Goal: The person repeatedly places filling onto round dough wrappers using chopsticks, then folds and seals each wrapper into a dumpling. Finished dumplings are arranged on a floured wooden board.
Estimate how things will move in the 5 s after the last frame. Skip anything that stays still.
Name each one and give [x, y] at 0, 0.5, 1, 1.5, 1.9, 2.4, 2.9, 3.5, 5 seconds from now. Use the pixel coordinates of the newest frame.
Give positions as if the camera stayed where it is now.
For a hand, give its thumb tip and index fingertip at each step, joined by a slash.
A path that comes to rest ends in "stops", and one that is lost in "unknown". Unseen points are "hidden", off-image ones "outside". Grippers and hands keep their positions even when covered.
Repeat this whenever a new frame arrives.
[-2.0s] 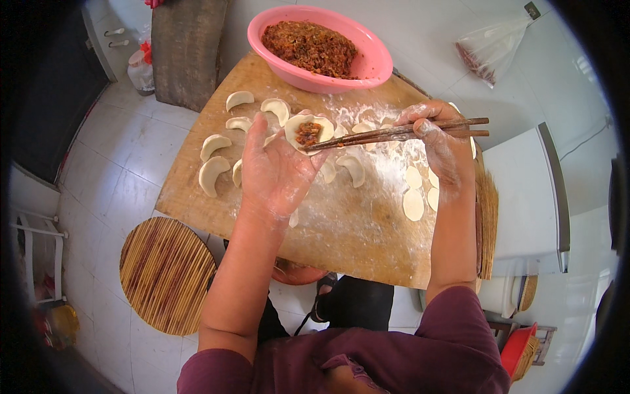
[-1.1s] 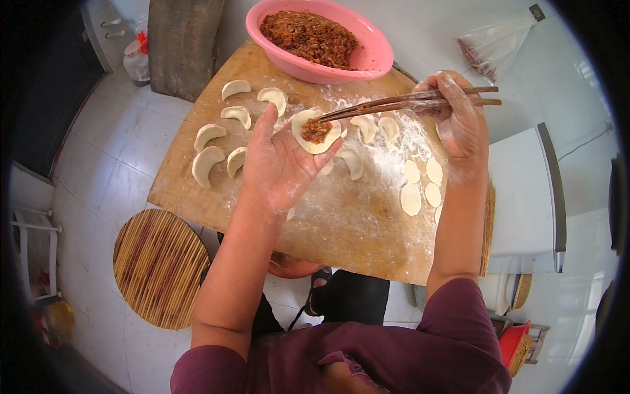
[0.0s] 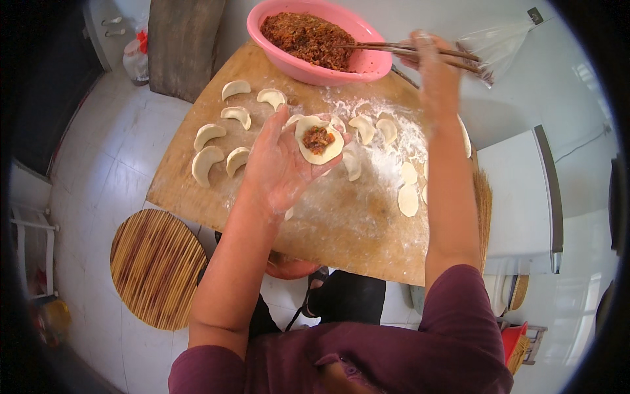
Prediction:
wooden chopsticks: [406, 51] [375, 60] stops
dough wrapper with filling (dumpling): [319, 140] [334, 149] [354, 171] [354, 177] [354, 180] [357, 182] [350, 182] [350, 155] [350, 170]
left hand: [283, 107]/[329, 117] [302, 112]/[344, 123] [333, 134]/[365, 140] [323, 126]/[370, 149] [375, 202]/[374, 163] [366, 197]/[370, 160] [361, 195]/[367, 159] [353, 172]/[355, 143] [355, 183]/[359, 156]
right hand: [418, 33]/[410, 37] [393, 135]/[408, 115] [369, 192]/[374, 182] [370, 187]/[377, 178] [372, 182]/[377, 177] [371, 192]/[372, 170] [366, 188]/[369, 177] [361, 173]/[365, 157] [364, 185]/[370, 171]

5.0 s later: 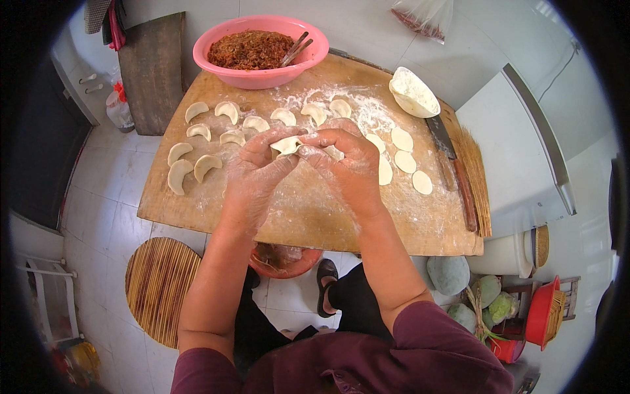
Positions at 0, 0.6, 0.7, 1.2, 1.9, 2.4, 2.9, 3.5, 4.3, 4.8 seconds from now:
dough wrapper with filling (dumpling): [287, 147] [289, 151] [291, 151] [290, 150] [302, 143] [306, 153] [306, 149] [300, 165] [294, 161] [297, 157]
left hand: [296, 157]/[295, 133] [298, 161]/[297, 136] [301, 162]/[300, 136] [298, 159]/[293, 133] [292, 154]/[291, 134] [291, 153]/[293, 137] [306, 157]/[307, 134] [306, 171]/[311, 149] [305, 175]/[305, 140] [296, 170]/[304, 137]
right hand: [305, 157]/[306, 142] [300, 163]/[299, 147] [303, 163]/[301, 146] [305, 159]/[305, 148] [310, 157]/[310, 136] [311, 157]/[311, 145] [306, 154]/[306, 132] [297, 171]/[290, 153] [294, 173]/[286, 146] [296, 167]/[298, 130]

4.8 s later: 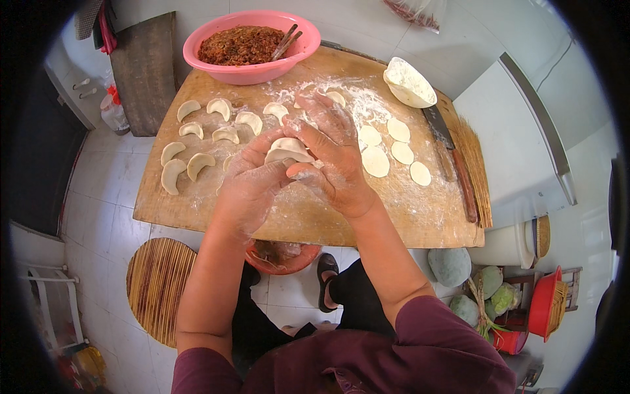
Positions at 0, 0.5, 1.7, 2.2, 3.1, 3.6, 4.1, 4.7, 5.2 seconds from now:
wooden chopsticks: [286, 42] [286, 42] [286, 42] [286, 42] [307, 32] [314, 33] [314, 35] [326, 38] [325, 42]
dough wrapper with filling (dumpling): [288, 152] [281, 156] [314, 183] stops
round dough wrapper (dumpling): [375, 162] [375, 162] [371, 167] [311, 138] [248, 118] [239, 111] [241, 113] [239, 115] [230, 110]
left hand: [288, 165]/[295, 132] [286, 159]/[286, 137] [281, 130]/[275, 115] [271, 117]/[309, 120] [233, 119]/[244, 113] [228, 114]/[238, 109] [228, 117]/[239, 111] [223, 119]/[241, 112] [210, 116]/[229, 106]
right hand: [288, 162]/[287, 125] [285, 169]/[280, 147] [376, 164]/[377, 156] [324, 120]/[323, 106] [307, 31]/[307, 31] [307, 29]/[308, 32] [309, 27]/[311, 32] [337, 30]/[333, 34] [339, 31]/[334, 34]

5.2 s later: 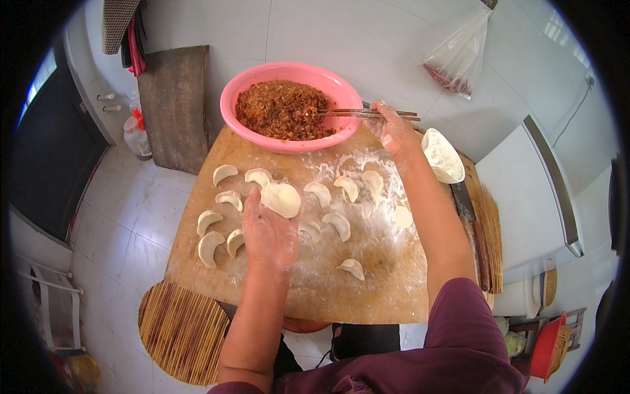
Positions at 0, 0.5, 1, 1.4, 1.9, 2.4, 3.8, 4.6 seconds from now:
wooden chopsticks: [368, 114] [373, 115] [356, 173] [360, 178] [351, 186] [354, 183] [377, 133] [348, 170]
round dough wrapper (dumpling): [281, 200] [277, 191] [286, 189] [285, 191] [286, 191] [287, 193] [281, 193] [295, 197]
left hand: [252, 190]/[271, 180] [241, 190]/[267, 174] [237, 190]/[278, 170] [239, 191]/[278, 171] [240, 192]/[279, 171] [241, 192]/[279, 173] [236, 192]/[273, 171] [254, 190]/[288, 174]
right hand: [381, 101]/[375, 103] [389, 103]/[382, 108] [381, 152]/[372, 158] [397, 158]/[387, 158] [393, 174]/[381, 176] [400, 169]/[385, 177] [419, 130]/[406, 134] [373, 136]/[366, 144]

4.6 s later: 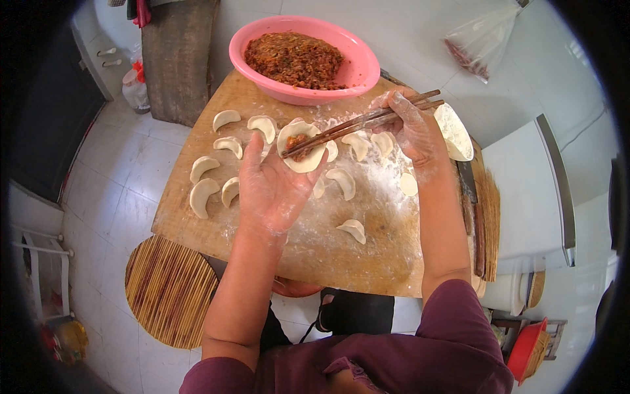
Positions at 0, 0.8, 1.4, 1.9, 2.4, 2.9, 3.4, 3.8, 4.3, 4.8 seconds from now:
wooden chopsticks: [362, 123] [380, 102] [359, 84] [359, 84] hidden hidden hidden hidden hidden hidden
round dough wrapper (dumpling): [301, 147] [298, 147] [306, 159] [364, 323] [357, 364] [341, 373] [338, 380] [341, 373] [340, 371] [344, 375]
left hand: [257, 135]/[296, 122] [259, 132]/[295, 121] [265, 141]/[307, 133] [336, 319]/[371, 302] [358, 378]/[360, 342] [350, 371]/[351, 351] [351, 378]/[349, 355] [339, 374]/[334, 354] [340, 377]/[339, 363] [343, 380]/[340, 366]
right hand: [393, 93]/[383, 101] [406, 70]/[396, 78] [378, 133]/[392, 118] [373, 336]/[379, 339] [367, 368]/[376, 368] [359, 376]/[365, 374] [354, 377]/[359, 375] [353, 379]/[366, 373] [354, 372]/[362, 367] [357, 377]/[366, 371]

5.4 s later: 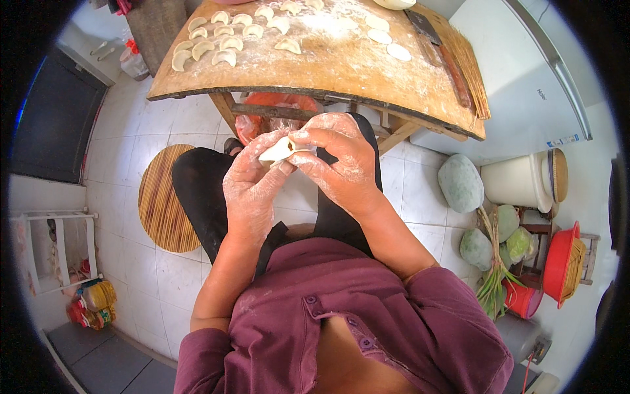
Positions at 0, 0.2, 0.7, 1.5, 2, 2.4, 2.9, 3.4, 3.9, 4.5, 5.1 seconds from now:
round dough wrapper (dumpling): [279, 150] [281, 151] [282, 159] [289, 165] [293, 165] [302, 175] [302, 169] [289, 171] [285, 172] [298, 167] [296, 157]
left hand: [287, 165]/[276, 135] [291, 165]/[283, 136] [294, 171]/[284, 136] [304, 175]/[304, 149] [308, 179]/[310, 153] [310, 180]/[316, 163] [306, 182]/[311, 164] [301, 179]/[302, 154] [304, 177]/[302, 151] [304, 171]/[303, 144] [293, 164]/[297, 140]
right hand: [298, 156]/[300, 141] [300, 160]/[300, 147] [297, 168]/[297, 153] [301, 171]/[299, 160] [299, 173]/[299, 163] [300, 182]/[288, 167] [292, 179]/[279, 166] [291, 183]/[277, 166] [291, 182]/[279, 159] [293, 179]/[286, 146] [295, 170]/[292, 134]

